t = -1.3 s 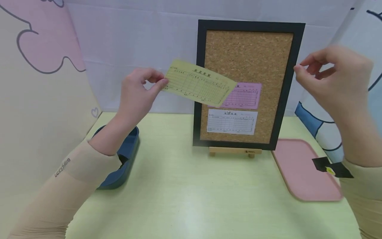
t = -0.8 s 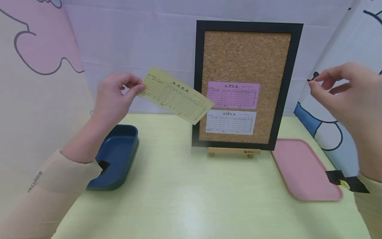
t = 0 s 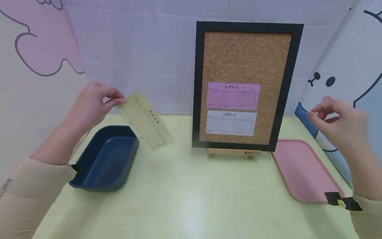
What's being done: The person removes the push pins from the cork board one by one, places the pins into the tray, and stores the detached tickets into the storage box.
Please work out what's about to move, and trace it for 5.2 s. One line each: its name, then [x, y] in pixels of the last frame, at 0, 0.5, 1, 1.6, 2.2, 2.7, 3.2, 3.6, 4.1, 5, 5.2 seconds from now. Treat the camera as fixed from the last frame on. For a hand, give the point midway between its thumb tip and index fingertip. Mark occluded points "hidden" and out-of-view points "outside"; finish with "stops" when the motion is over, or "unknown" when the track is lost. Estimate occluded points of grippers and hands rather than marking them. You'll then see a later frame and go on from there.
yellow paper ticket: [145, 121] [135, 132] [123, 138] [116, 146] [121, 149] [119, 154] [114, 158] [111, 161] stops
small metal push pin: [309, 112] [303, 129] [298, 140] [294, 147] [295, 151] [295, 156] [293, 158] stops
left hand: [122, 102] [112, 109] [104, 115] [105, 128] [110, 137] [109, 140] [110, 141] [111, 140] [117, 131] [128, 121] [131, 120]
right hand: [310, 113] [305, 130] [298, 140] [294, 146] [295, 150] [294, 156] [293, 158] [293, 159] [295, 150] [296, 127] [298, 122]

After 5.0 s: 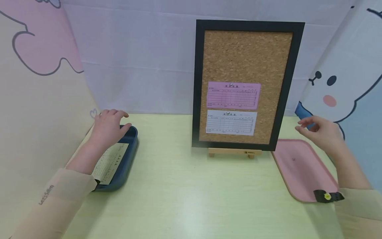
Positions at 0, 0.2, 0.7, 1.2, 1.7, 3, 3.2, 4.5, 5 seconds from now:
left hand: [128, 120] [130, 120] [140, 119] [154, 117] [173, 115] [204, 104] [206, 103] [212, 101] [210, 101]
right hand: [297, 126] [298, 122] [292, 112] [275, 106] [259, 99] [234, 84] [234, 83] stops

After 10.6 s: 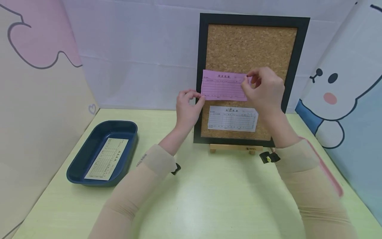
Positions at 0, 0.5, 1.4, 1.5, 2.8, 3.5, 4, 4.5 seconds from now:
pink paper ticket: [227, 86] [219, 88] [202, 93] [202, 93] [157, 103] [138, 108] [126, 108] [118, 120]
small metal push pin: [246, 78] [254, 76] [267, 81] [269, 82] [301, 99] [308, 112] [308, 124] [303, 135]
left hand: [202, 98] [195, 96] [176, 92] [175, 92] [127, 87] [111, 89] [102, 90] [99, 100]
right hand: [248, 75] [255, 73] [271, 78] [273, 79] [305, 96] [310, 112] [311, 123] [304, 135]

